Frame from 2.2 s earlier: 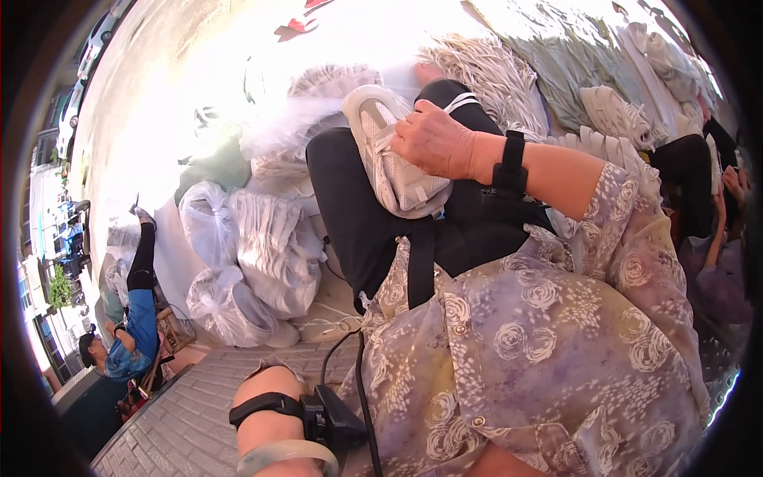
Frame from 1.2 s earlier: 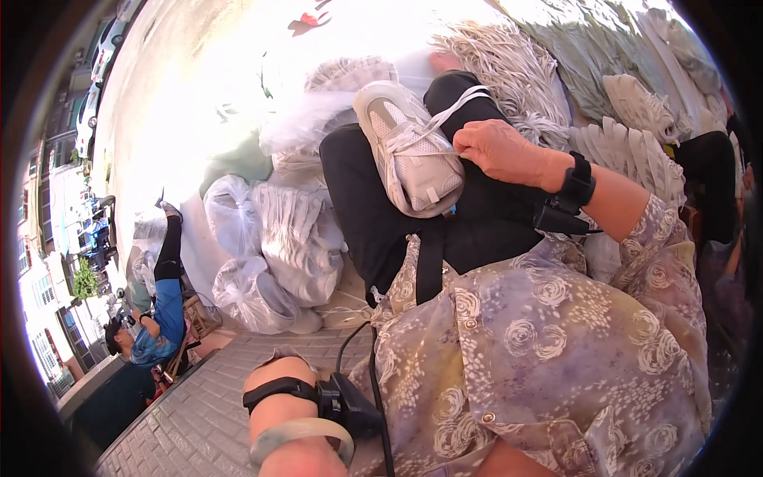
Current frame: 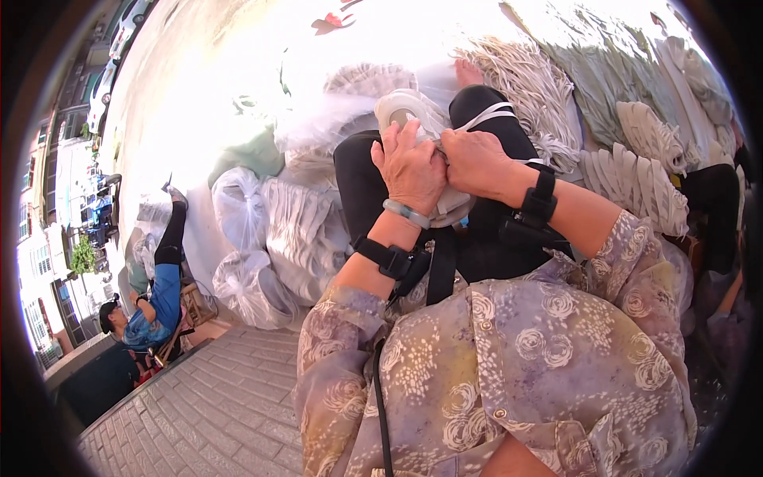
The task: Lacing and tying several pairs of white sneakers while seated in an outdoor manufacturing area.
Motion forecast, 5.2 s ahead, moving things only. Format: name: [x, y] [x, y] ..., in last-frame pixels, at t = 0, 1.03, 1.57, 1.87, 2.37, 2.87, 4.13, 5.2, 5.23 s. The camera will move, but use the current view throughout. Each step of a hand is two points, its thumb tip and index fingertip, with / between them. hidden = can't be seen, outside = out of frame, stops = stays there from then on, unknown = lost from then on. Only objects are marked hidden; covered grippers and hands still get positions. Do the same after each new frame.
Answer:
white sneaker: [429, 150] [435, 154] [438, 150] [438, 148] [419, 132] [435, 140] [433, 148] stops
flat white shoelace: [436, 138] [443, 140] [442, 135] [453, 143] [434, 122] [445, 128] [436, 139] [423, 136] [424, 135]
left hand: [436, 153]/[431, 149] [442, 158]/[433, 147] [442, 153]/[436, 145] [453, 156]/[442, 143] [430, 124]/[421, 118] [429, 147]/[421, 136] [425, 167]/[420, 148] [419, 155]/[418, 139] [421, 153]/[420, 136]
right hand: [452, 165]/[454, 148] [460, 158]/[458, 140] [458, 155]/[453, 144] [472, 154]/[463, 147] [450, 133]/[445, 123] [463, 143]/[466, 123] [443, 126]/[447, 128] [431, 135]/[446, 136] [434, 132]/[450, 134]

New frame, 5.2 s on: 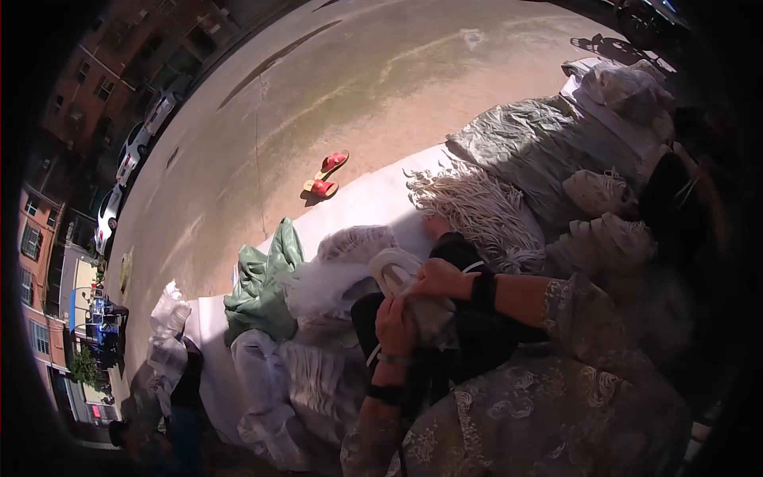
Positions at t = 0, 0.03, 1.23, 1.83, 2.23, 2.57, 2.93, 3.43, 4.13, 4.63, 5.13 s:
left hand: [407, 307]/[403, 296] [408, 306]/[404, 293] [393, 321]/[389, 326] [384, 377]/[380, 383] [408, 390]/[404, 393] [408, 393]/[404, 397] [353, 361]/[354, 362] [388, 334]/[388, 337] [383, 314]/[379, 316] [362, 317]/[360, 319] [358, 309]/[355, 313]
right hand: [413, 290]/[425, 287] [414, 287]/[427, 284] [411, 282]/[426, 285] [413, 283]/[418, 285] [413, 288]/[421, 284] [413, 286]/[422, 277] [437, 285]/[439, 282] [433, 305]/[436, 289] [435, 287]/[438, 286] [427, 290]/[442, 298] [422, 286]/[420, 282]

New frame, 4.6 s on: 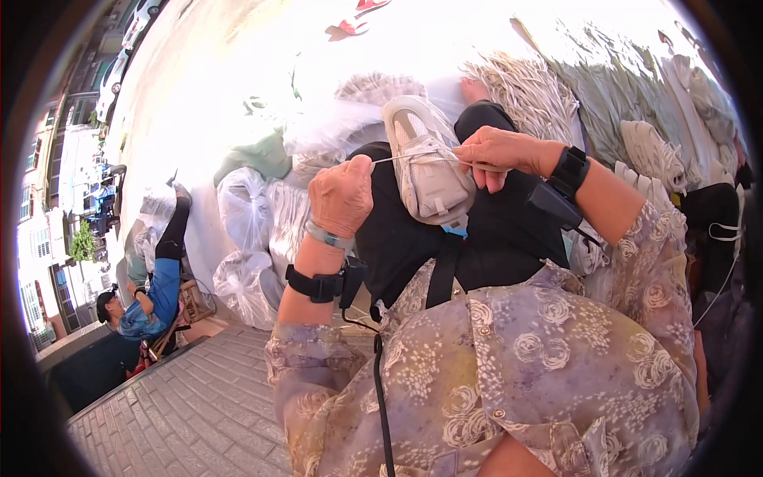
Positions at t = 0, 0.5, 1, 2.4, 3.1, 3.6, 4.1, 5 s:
flat white shoelace: [424, 153] [418, 153] [429, 147] [430, 158] [441, 149] [438, 151] [425, 157] [414, 152]
left hand: [367, 166]/[364, 169] [365, 154]/[359, 160] [336, 229]/[335, 229] [405, 241]/[409, 249] [432, 177]/[431, 150] [427, 181]/[427, 158] [302, 200]/[309, 202] [404, 163]/[408, 172]
right hand: [457, 155]/[472, 172] [452, 148]/[451, 144] [566, 133]/[565, 133] [501, 176]/[507, 186] [457, 141]/[457, 146] [456, 146]/[459, 147] [451, 150]/[458, 150] [446, 165]/[427, 157]

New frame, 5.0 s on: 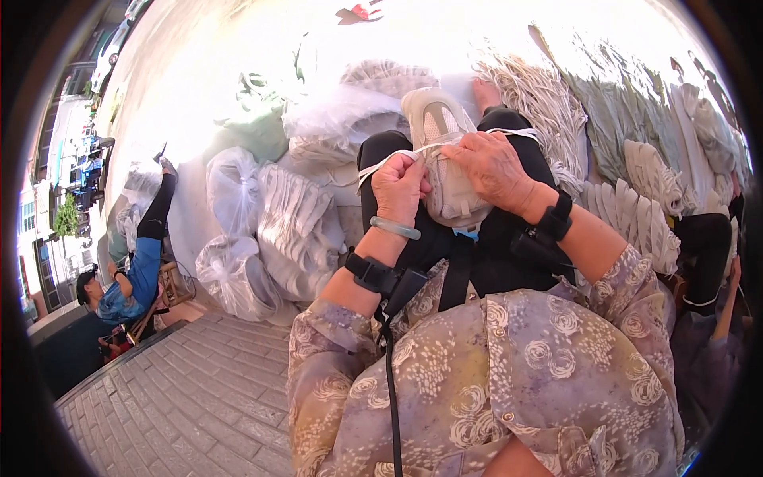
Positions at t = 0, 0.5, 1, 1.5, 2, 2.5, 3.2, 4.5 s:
flat white shoelace: [434, 147] [433, 148] [438, 151] [432, 152] [436, 148] [458, 145] [449, 151] [459, 150]
left hand: [422, 157]/[425, 167] [426, 160]/[423, 169] [452, 194]/[429, 162] [428, 186]/[427, 173] [424, 178]/[430, 157] [433, 183]/[433, 164] [400, 148]/[397, 141] [435, 163]/[437, 150]
right hand: [467, 164]/[448, 154] [466, 163]/[446, 152] [459, 171]/[458, 171] [439, 175]/[446, 168] [443, 168]/[444, 169] [651, 186]/[651, 192] [519, 175]/[513, 159] [489, 186]/[489, 160]

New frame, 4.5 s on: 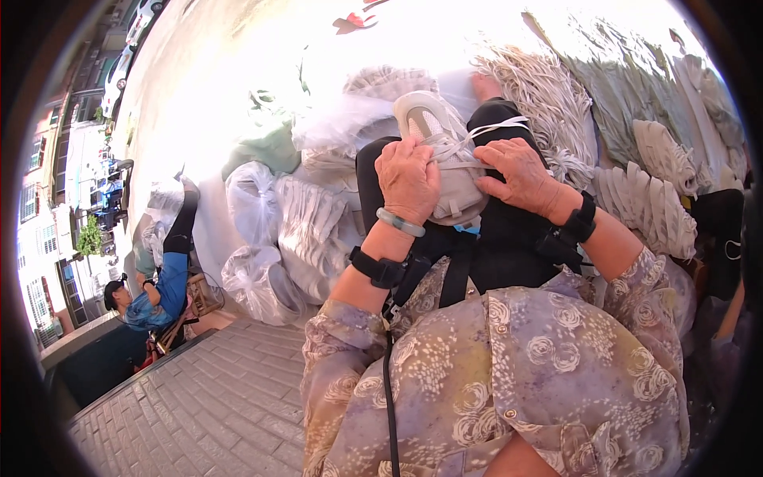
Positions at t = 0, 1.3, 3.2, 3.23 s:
white sneaker: [444, 157] [457, 155] [471, 154] [465, 156]
left hand: [428, 164]/[429, 152] [437, 170]/[441, 159] [289, 283]/[282, 280] [286, 294]/[279, 292]
right hand: [482, 182]/[479, 156] [470, 186]/[469, 146] [481, 173]/[483, 129] [480, 173]/[483, 128]

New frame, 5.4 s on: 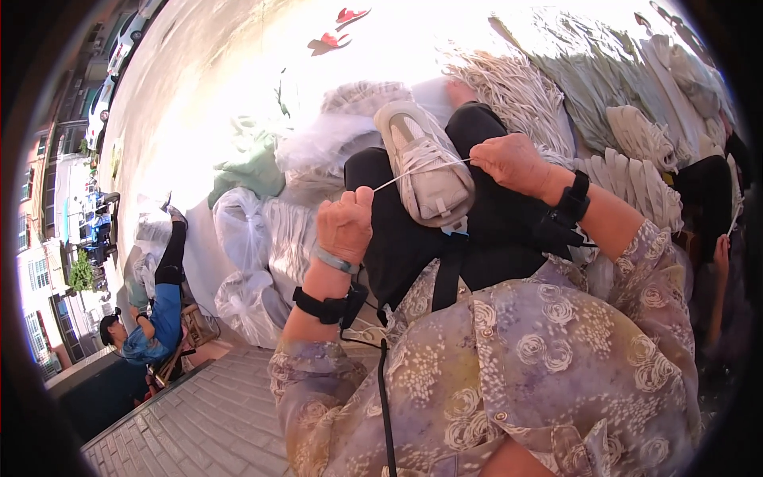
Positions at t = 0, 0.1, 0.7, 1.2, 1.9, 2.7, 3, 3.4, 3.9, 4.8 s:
white sneaker: [426, 165] [425, 163] [403, 169] [403, 169] [427, 158] [426, 159] [427, 158] [421, 163] [419, 166] [401, 167]
flat white shoelace: [424, 161] [424, 161] [400, 175] [433, 162] [421, 160] [423, 160] [426, 159] [428, 157] stops
left hand: [362, 202]/[364, 205] [361, 209]/[363, 212] [282, 284]/[281, 286] [255, 292]/[260, 298] [390, 160]/[395, 166] [386, 174]/[387, 185] [397, 183]/[396, 185] [399, 175]/[399, 175] [402, 166]/[401, 167] [409, 191]/[404, 181]
right hand: [478, 165]/[479, 161] [489, 159]/[489, 159] [566, 113]/[562, 112] [651, 123]/[653, 132] [452, 140]/[448, 145] [456, 147]/[458, 150] [456, 148]/[456, 146] [453, 152]/[465, 148] [457, 155]/[469, 151] [422, 184]/[425, 180]

